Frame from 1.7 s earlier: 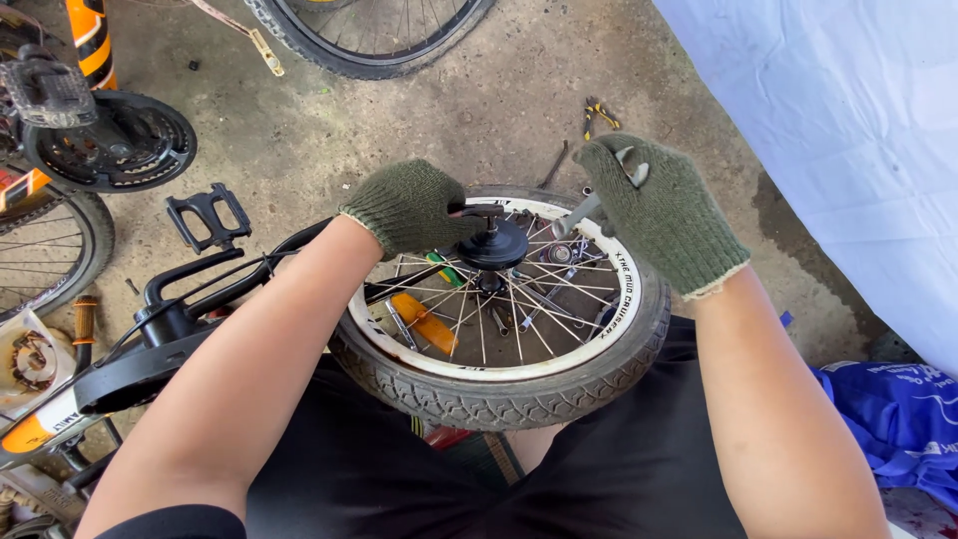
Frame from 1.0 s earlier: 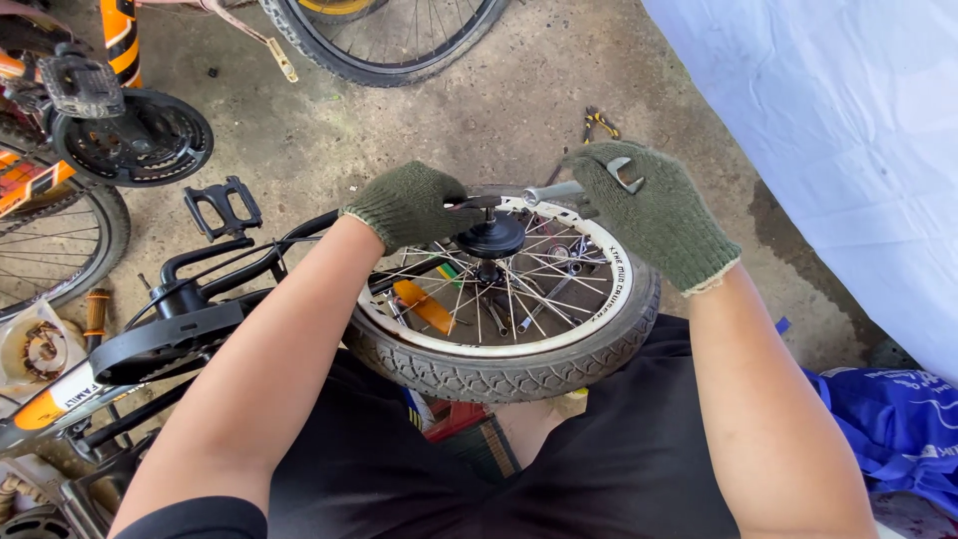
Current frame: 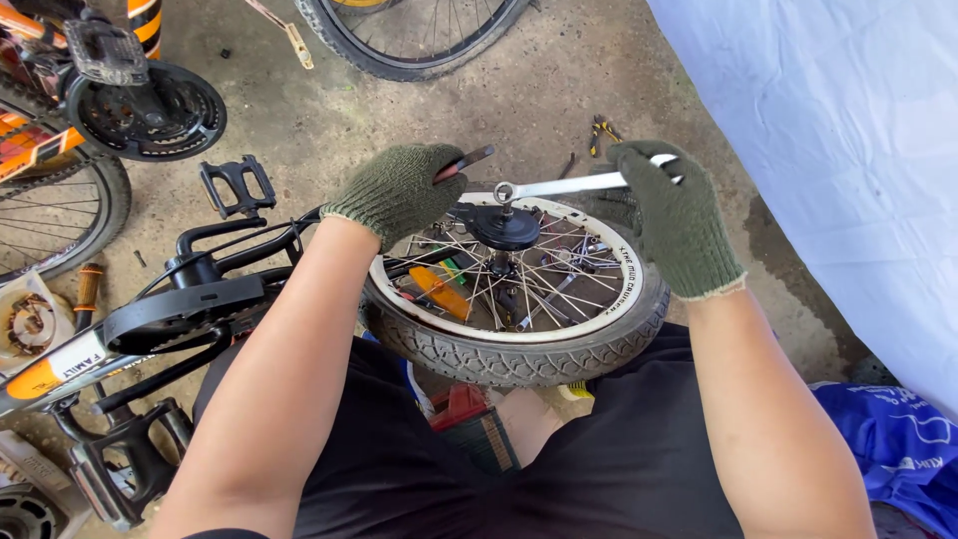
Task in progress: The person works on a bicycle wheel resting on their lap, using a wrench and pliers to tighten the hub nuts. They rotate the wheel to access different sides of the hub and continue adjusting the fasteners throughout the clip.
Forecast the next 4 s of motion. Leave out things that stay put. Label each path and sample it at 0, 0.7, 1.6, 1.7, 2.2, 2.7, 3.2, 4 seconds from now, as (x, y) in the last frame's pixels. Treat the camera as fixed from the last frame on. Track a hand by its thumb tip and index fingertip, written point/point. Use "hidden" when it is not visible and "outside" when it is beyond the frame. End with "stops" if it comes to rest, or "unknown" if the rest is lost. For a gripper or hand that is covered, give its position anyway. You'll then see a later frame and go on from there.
silver combination wrench: (587, 183) (590, 175) (566, 189) (564, 188) (581, 186) (580, 191) (569, 204) (567, 225)
orange-handled pliers: (455, 166) (451, 135) (465, 91) (465, 88) (495, 84) (481, 81) (496, 112) (488, 186)
left hand: (459, 180)/(453, 176) (453, 152)/(457, 151) (501, 139)/(488, 97) (506, 141)/(492, 94) (512, 100)/(507, 76) (464, 75)/(494, 73) (510, 138)/(517, 123) (487, 203)/(485, 185)
right hand: (624, 159)/(617, 152) (621, 201)/(609, 180) (606, 245)/(606, 201) (609, 246)/(604, 211) (612, 222)/(597, 200) (614, 220)/(594, 187) (605, 217)/(587, 198) (596, 223)/(579, 219)

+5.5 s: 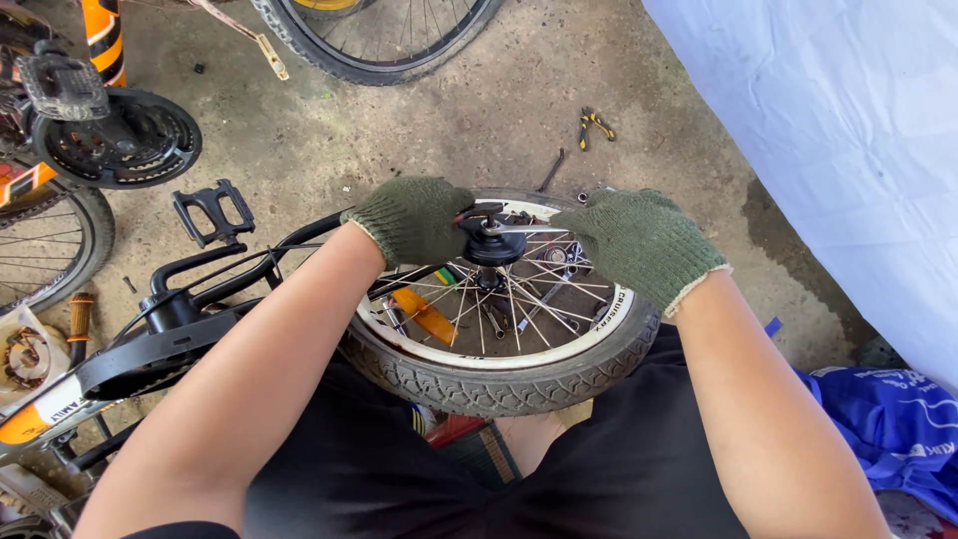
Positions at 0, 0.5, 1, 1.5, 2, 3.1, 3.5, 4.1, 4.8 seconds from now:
silver combination wrench: (554, 229) (553, 229) (550, 228) (550, 232) (546, 228) (544, 220) (539, 217) stops
left hand: (456, 235)/(468, 207) (473, 227)/(473, 194) (471, 234)/(456, 211) (469, 225)/(454, 211) (465, 221)/(457, 209) (447, 234)/(447, 230) (449, 235)/(441, 230) (454, 235)/(451, 222) (452, 226)/(450, 222)
right hand: (582, 232)/(562, 224) (583, 232)/(562, 224) (578, 234)/(558, 225) (580, 231)/(562, 220) (560, 228)/(566, 216) (559, 191)/(573, 194) stops

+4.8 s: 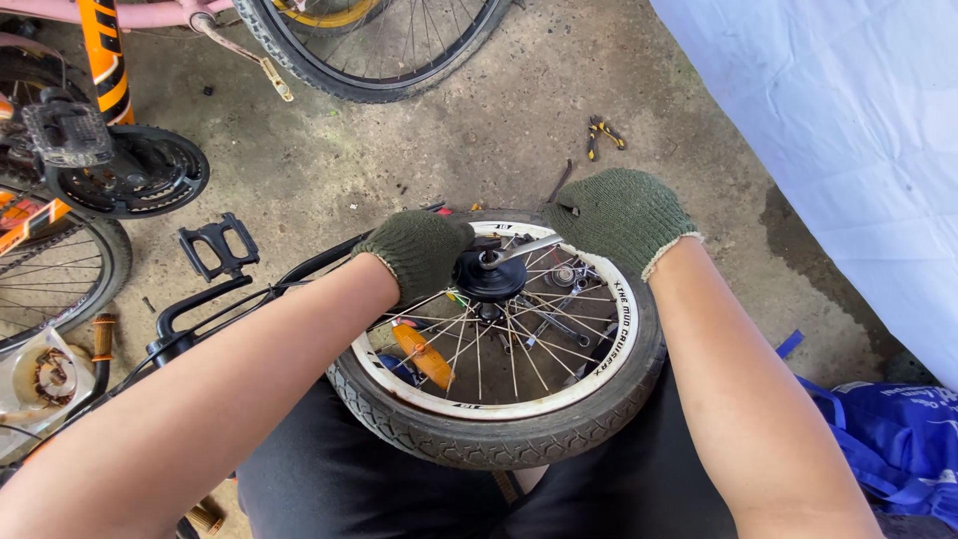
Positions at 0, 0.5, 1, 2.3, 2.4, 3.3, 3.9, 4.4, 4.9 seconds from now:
silver combination wrench: (545, 241) (542, 240) (542, 242) (546, 248) (547, 249) (553, 265) stops
left hand: (454, 255)/(452, 249) (462, 246)/(454, 230) (442, 243)/(439, 236) (476, 238)/(444, 245) stops
right hand: (556, 220)/(579, 221) (558, 215)/(574, 216) (556, 216)/(572, 213) (553, 225)/(571, 224) (554, 223)/(573, 223) (587, 222)/(602, 223) (579, 266)/(574, 256) (575, 265)/(579, 248) (575, 260)/(587, 250)

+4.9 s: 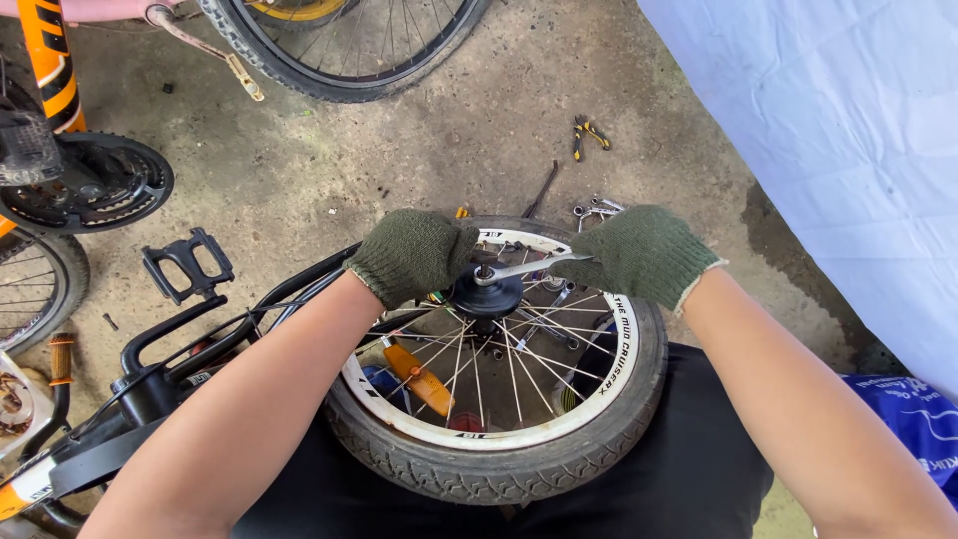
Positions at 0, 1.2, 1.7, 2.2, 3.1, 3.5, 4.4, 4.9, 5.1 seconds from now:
silver combination wrench: (542, 264) (511, 235) (483, 253) (486, 265) (502, 239) (530, 247) (518, 286) (488, 280) (521, 290)
left hand: (473, 247)/(439, 254) (478, 234)/(441, 254) (478, 241)/(446, 252) (474, 240)/(447, 249) (478, 266)/(449, 256) (481, 251)/(448, 255) (477, 260)/(450, 260) stops
right hand: (569, 263)/(581, 251) (510, 204)/(528, 203) (428, 190)/(447, 185) (465, 245)/(447, 236) (487, 216)/(490, 195) (539, 250)/(549, 234) (543, 315)/(515, 294) (484, 296)/(459, 279) (545, 323)/(518, 307)

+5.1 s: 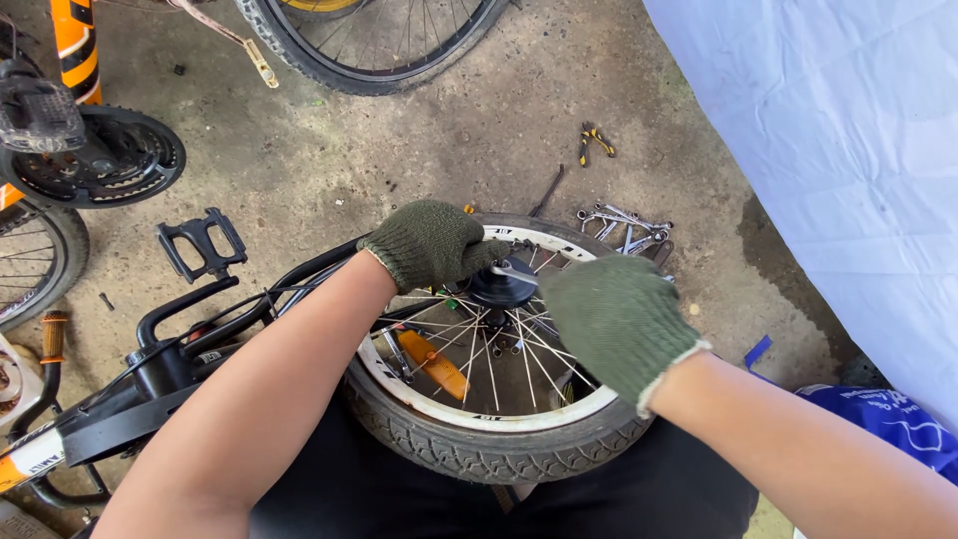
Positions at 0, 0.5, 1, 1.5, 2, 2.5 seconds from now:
silver combination wrench: (530, 279) (545, 249) (547, 256) (544, 275) (514, 277) (498, 268)
right hand: (552, 311)/(527, 296) (565, 252)/(552, 238) (572, 254)/(574, 238) (567, 316)/(566, 296) (497, 338)/(492, 312) (485, 316)/(476, 284)

